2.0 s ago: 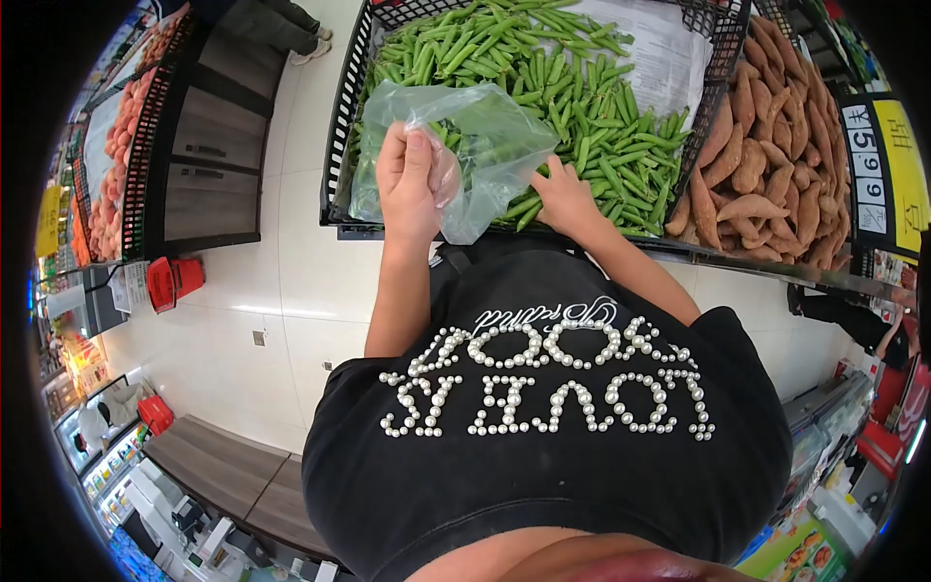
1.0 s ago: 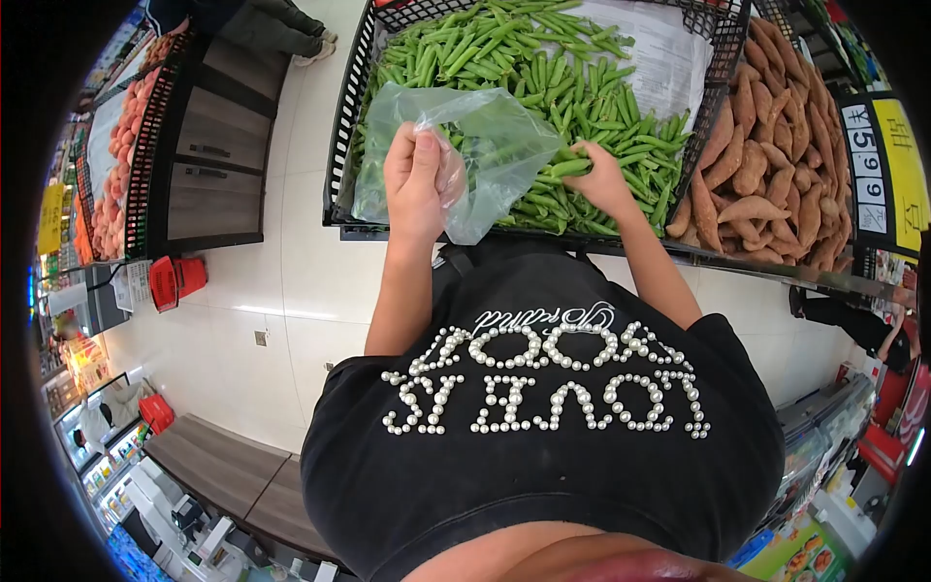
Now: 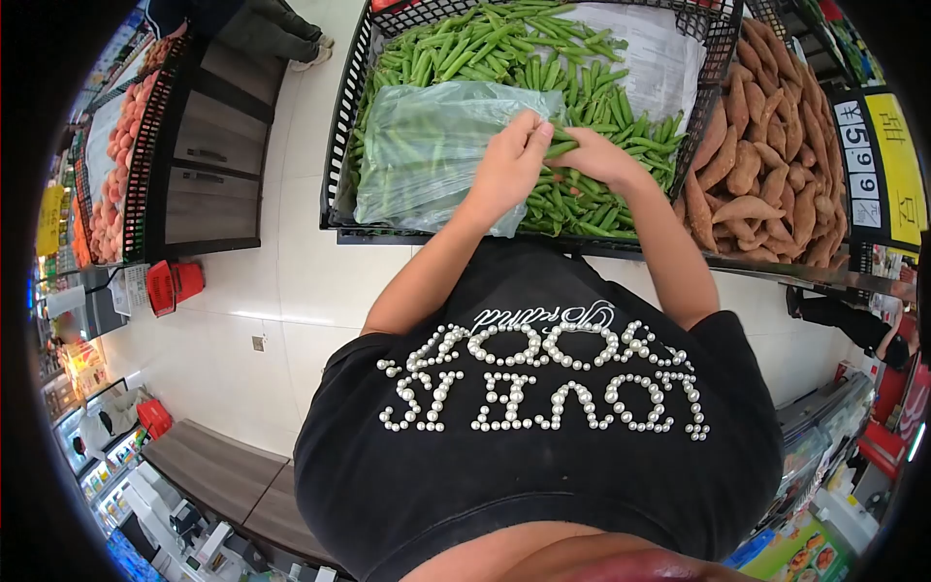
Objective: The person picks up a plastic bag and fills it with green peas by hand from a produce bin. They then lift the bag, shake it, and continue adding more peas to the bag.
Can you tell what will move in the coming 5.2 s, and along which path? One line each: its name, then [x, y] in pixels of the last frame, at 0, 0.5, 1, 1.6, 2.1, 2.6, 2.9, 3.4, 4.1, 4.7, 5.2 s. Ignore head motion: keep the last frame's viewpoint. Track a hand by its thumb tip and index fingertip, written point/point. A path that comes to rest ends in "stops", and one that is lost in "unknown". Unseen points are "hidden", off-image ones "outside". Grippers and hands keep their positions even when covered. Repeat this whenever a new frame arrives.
translucent plastic bag: [444, 154] [428, 154] [464, 158] [488, 177] [423, 165] [375, 145] [379, 150] [453, 144] [480, 131] [502, 150] [492, 148]
handful of green pea pods: hidden hidden hidden hidden hidden hidden hidden [584, 195] [493, 163] hidden hidden
left hand: [548, 128]/[538, 139] [490, 117]/[493, 135] [410, 166]/[433, 182] [429, 201]/[436, 205] [356, 170]/[363, 174] [345, 142]/[347, 153] [321, 139]/[326, 149] [426, 116]/[434, 129] [479, 100]/[479, 101] [448, 99]/[454, 102] [446, 100]/[448, 105]
right hand: [549, 158]/[545, 152] [421, 107]/[407, 99] [579, 216]/[576, 198] [544, 226]/[556, 182] [544, 229]/[550, 184] [541, 224]/[549, 194] [547, 204]/[552, 198] [584, 202]/[586, 196] [497, 167]/[498, 142] [615, 113]/[641, 90] [597, 161]/[607, 120]

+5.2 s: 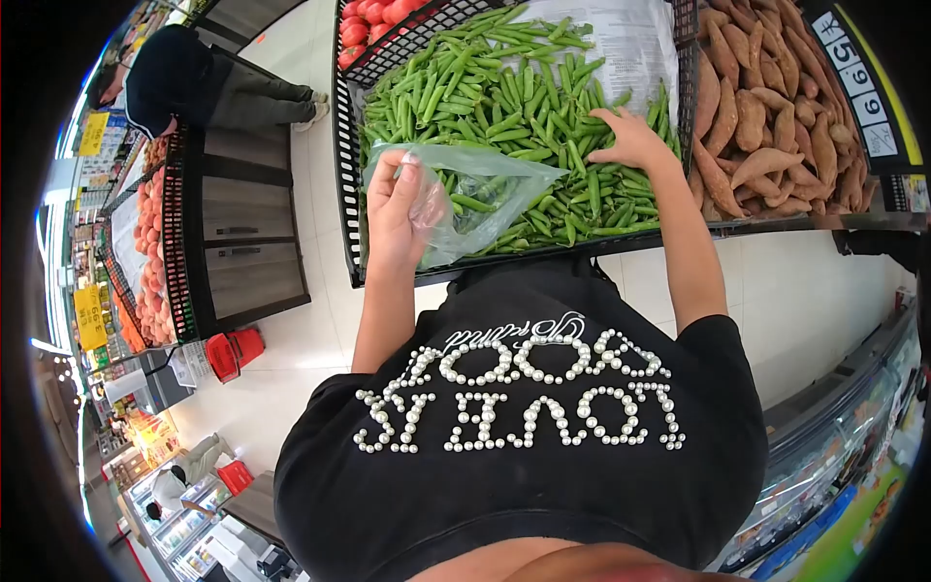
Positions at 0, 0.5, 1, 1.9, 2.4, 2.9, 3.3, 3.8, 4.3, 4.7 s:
translucent plastic bag: [465, 196] [459, 189] [454, 192] [440, 206] [435, 203] [447, 204] [451, 205] [457, 203] [448, 205] [448, 204]
handful of green pea pods: hidden [601, 156] [607, 145] [483, 170] hidden hidden hidden hidden hidden hidden
handful of green pea pods: hidden hidden hidden hidden hidden hidden [554, 142] [578, 114] [490, 188] hidden
left hand: [408, 165]/[412, 168] [386, 166]/[394, 167] [410, 172]/[414, 169] [457, 137]/[462, 144] [352, 177]/[368, 180] [361, 180]/[378, 184] [373, 179]/[386, 183] [399, 177]/[410, 182] [392, 174]/[404, 177] [382, 177]/[394, 180]
right hand: [596, 159]/[595, 113] [598, 184]/[588, 137] [605, 152]/[607, 132] [470, 205]/[463, 187] [446, 225]/[432, 209] [540, 153]/[540, 135] [542, 154]/[540, 143] [592, 127]/[585, 133] [507, 181]/[505, 178] [487, 147]/[486, 97]

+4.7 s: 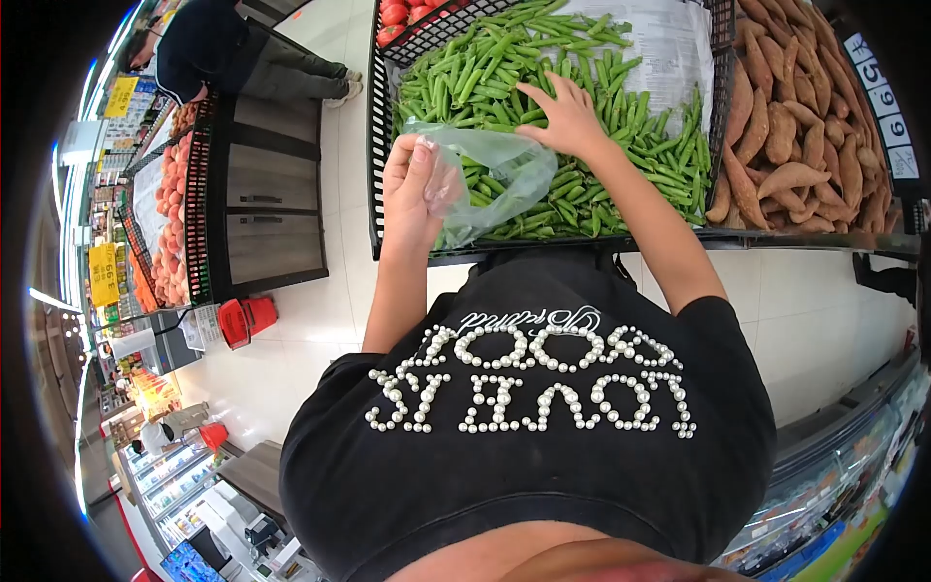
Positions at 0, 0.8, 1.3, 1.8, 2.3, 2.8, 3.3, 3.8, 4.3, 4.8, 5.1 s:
translucent plastic bag: [480, 178] [464, 174] [479, 175] [487, 179] [466, 180] [472, 178] [477, 178] [486, 175] [414, 173] [488, 174] [482, 169]
handful of green pea pods: hidden [525, 122] [600, 104] [601, 137] hidden hidden hidden hidden hidden hidden hidden
left hand: [417, 145]/[428, 149] [409, 139]/[424, 141] [416, 145]/[430, 150] [504, 124]/[512, 135] [452, 108]/[461, 122] [375, 137]/[390, 152] [428, 151]/[444, 161] [484, 213]/[472, 174] [306, 140]/[316, 145] [391, 138]/[404, 144] [415, 130]/[420, 143]
right hand: [521, 132]/[523, 83] [508, 145]/[508, 108] [585, 94]/[600, 78] [594, 117]/[614, 105] [464, 205]/[456, 182] [497, 173]/[491, 161] [550, 170]/[542, 163] [564, 170]/[584, 174] [457, 137]/[477, 173] [581, 133]/[578, 162] [589, 178]/[601, 131]

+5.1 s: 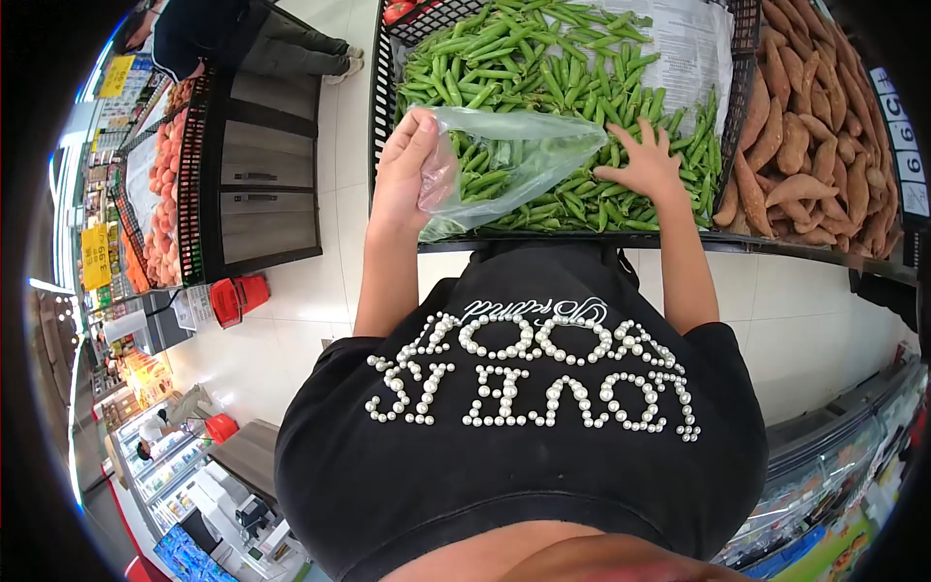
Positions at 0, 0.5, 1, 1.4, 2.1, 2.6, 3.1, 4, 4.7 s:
translucent plastic bag: [498, 163] [500, 165] [506, 162] [508, 159] [488, 158] [491, 148] [471, 163] [486, 157] [490, 162]
handful of green pea pods: hidden hidden [627, 149] [667, 116] [567, 115] [489, 138] hidden hidden hidden
handful of green pea pods: hidden hidden hidden hidden hidden hidden hidden [585, 146] [600, 125]
left hand: [427, 116]/[432, 130] [453, 128]/[442, 170] [466, 90]/[469, 125] [501, 74]/[500, 109] [502, 71]/[503, 95] [447, 76]/[457, 92] [376, 112]/[393, 125] [395, 100]/[414, 110] [412, 106]/[429, 118]
right hand: [600, 173]/[615, 125] [609, 173]/[617, 133] [618, 166]/[621, 136] [656, 116]/[666, 98] [585, 86]/[583, 82] [486, 194]/[477, 184] [577, 142]/[593, 107] [562, 185]/[564, 133] [585, 134]/[598, 107]

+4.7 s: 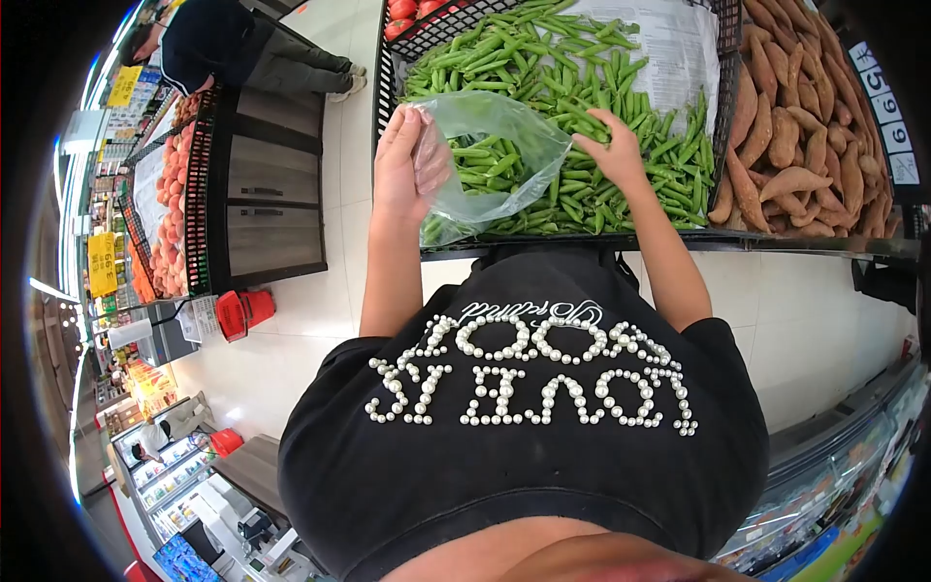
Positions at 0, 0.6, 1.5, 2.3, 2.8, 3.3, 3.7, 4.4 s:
translucent plastic bag: [483, 160] [490, 161] [485, 155] [454, 171] [408, 172] [384, 113] [515, 155] [601, 171]
handful of green pea pods: [591, 128] [540, 140] hidden hidden hidden hidden hidden hidden
left hand: [410, 110]/[425, 120] [460, 98]/[472, 108] [393, 120]/[410, 116] [431, 177]/[440, 208] [394, 209]/[385, 200] [295, 143]/[312, 157] [444, 153]/[428, 164] [555, 170]/[541, 181]
right hand: [577, 137]/[589, 111] [533, 157]/[516, 131] [555, 165]/[546, 152] [547, 178]/[549, 195] [510, 155]/[509, 173] [536, 32]/[521, 84] [629, 80]/[637, 142] [662, 202]/[659, 192]

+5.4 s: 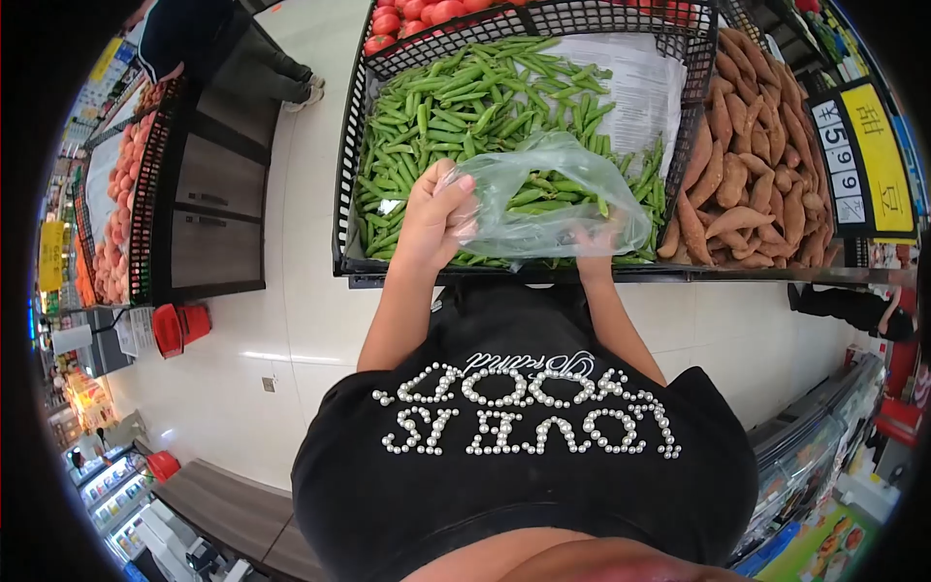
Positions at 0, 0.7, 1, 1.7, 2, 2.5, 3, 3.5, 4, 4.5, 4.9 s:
translucent plastic bag: [545, 201] [505, 180] [503, 196] [512, 196] [507, 193] [537, 192] [534, 192] [540, 183] [541, 189] [538, 180] [545, 166]
handful of green pea pods: hidden hidden hidden hidden [435, 144] [425, 157] [376, 71] [535, 161] hidden hidden hidden
left hand: [466, 175]/[440, 193] [434, 158]/[429, 188] [406, 139]/[400, 135] [463, 123]/[442, 96] [464, 166]/[454, 127] [438, 159]/[430, 136] [399, 60]/[388, 39] [553, 170]/[569, 127] [476, 196]/[488, 174] [453, 196]/[469, 184] [394, 169]/[376, 147]
right hand: [569, 221]/[605, 194] [539, 191]/[533, 156] [583, 186]/[567, 153] [610, 175]/[606, 168] [567, 158]/[573, 191] [624, 197]/[622, 213] [622, 174]/[613, 203] [638, 185]/[632, 206] [642, 182]/[637, 204] [645, 183]/[638, 202] [645, 196]/[643, 214]

